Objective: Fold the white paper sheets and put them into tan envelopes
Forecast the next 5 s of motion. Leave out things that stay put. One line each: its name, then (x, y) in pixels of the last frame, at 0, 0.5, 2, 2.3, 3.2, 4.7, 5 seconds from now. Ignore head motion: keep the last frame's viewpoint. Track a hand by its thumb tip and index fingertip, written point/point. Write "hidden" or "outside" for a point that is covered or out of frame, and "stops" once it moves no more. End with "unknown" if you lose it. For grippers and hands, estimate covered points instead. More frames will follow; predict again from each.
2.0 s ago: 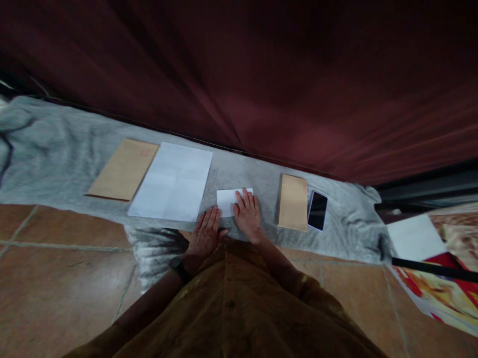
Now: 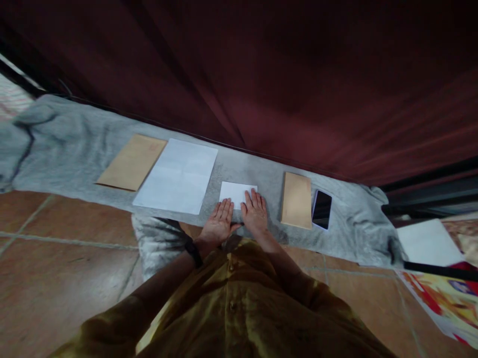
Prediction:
left hand: (239, 224)/(234, 204) (239, 217)/(240, 201) (233, 201)/(228, 186) stops

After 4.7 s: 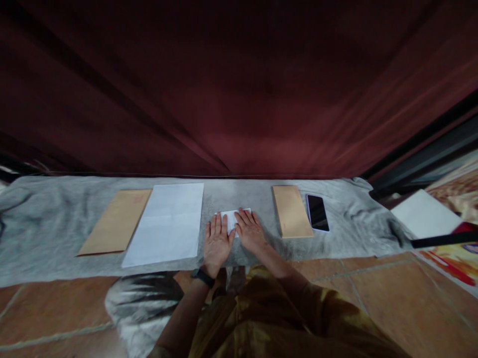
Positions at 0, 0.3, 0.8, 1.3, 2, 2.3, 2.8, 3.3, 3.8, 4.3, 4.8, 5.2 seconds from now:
folded white paper: (232, 220) (235, 222) (236, 222) (236, 221) (237, 221) (236, 222) (235, 224) (235, 224) (234, 223) (244, 233) (237, 227) (234, 225)
left hand: (232, 231)/(226, 216) (233, 230)/(223, 216) (238, 232)/(222, 216) (237, 231)/(223, 215) (234, 231)/(224, 215) (232, 236)/(230, 221) (237, 253)/(236, 237) (230, 249)/(230, 237) (232, 240)/(238, 232) (236, 237)/(242, 223) (221, 231)/(220, 230) (221, 232)/(221, 230)
right hand: (237, 225)/(236, 214) (244, 226)/(246, 212) (250, 228)/(250, 215) (252, 227)/(250, 214) (239, 247)/(238, 232) (246, 248)/(247, 233) (246, 247)/(247, 233) (254, 242)/(255, 229) (254, 230)/(251, 229) (251, 231)/(245, 231) (252, 220)/(249, 214) (239, 234)/(237, 223)

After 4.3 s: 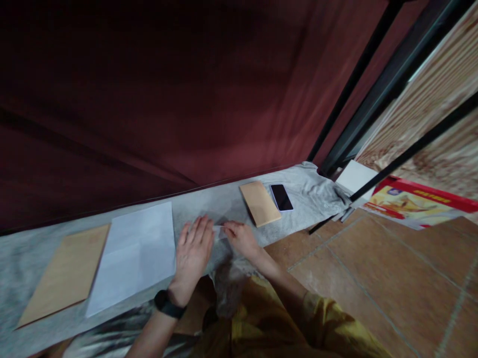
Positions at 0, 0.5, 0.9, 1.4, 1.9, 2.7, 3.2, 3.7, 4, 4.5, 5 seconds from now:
tan envelope: (66, 273) (66, 273) (66, 273) (66, 273) (66, 273) (66, 273) (56, 276) (101, 272) (129, 270) (145, 266) (145, 262)
left hand: (209, 237)/(212, 223) (197, 240)/(196, 240) (198, 241)/(197, 240) (197, 243)/(195, 241) (215, 237)/(206, 226) (138, 248)/(121, 242) (64, 283)/(22, 299) unknown
right hand: (224, 229)/(219, 231) (225, 221)/(222, 217) (216, 238)/(212, 228) (216, 234)/(214, 225) (218, 236)/(215, 226) (221, 236)/(221, 223) stops

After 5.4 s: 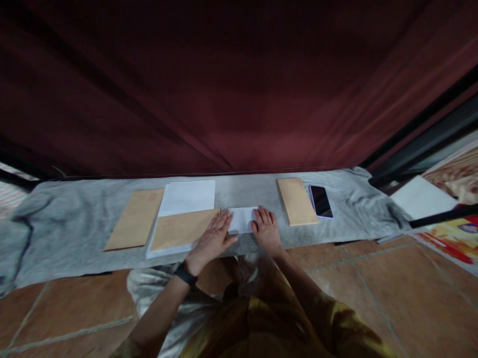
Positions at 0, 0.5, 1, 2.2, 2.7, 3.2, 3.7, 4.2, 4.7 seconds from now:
left hand: (234, 239)/(233, 217) (253, 247)/(249, 226) (241, 249)/(249, 232) (242, 242)/(242, 227) (236, 240)/(235, 221) (215, 242)/(212, 211) (216, 239)/(213, 209) (223, 212)/(229, 223) (214, 240)/(207, 211)
right hand: (253, 223)/(255, 211) (252, 221)/(252, 210) (247, 230)/(244, 218) (261, 216)/(262, 210) (262, 218)/(262, 219) (262, 219)/(262, 220) (264, 216)/(265, 217) (263, 217)/(262, 217) (266, 221)/(265, 214)

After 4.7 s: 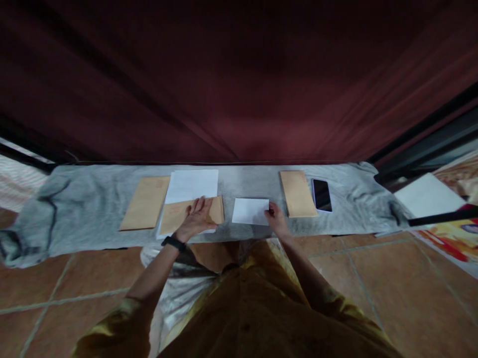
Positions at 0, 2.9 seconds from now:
left hand: (216, 227)/(210, 200) (212, 227)/(210, 212)
right hand: (266, 211)/(265, 205) (210, 213)/(212, 212)

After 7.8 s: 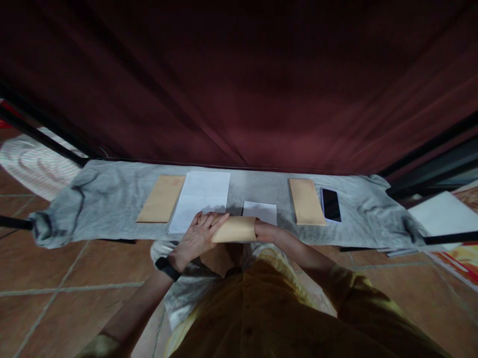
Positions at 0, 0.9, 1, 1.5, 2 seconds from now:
tan envelope: (226, 230) (212, 211) stops
left hand: (213, 240)/(227, 216) (203, 224)/(212, 200) (204, 223)/(212, 199) (203, 224)/(215, 197) (238, 235)/(246, 217)
right hand: (236, 217)/(234, 215) (277, 230)/(269, 222) (277, 230)/(269, 221) (275, 226)/(268, 219) (274, 226)/(269, 218)

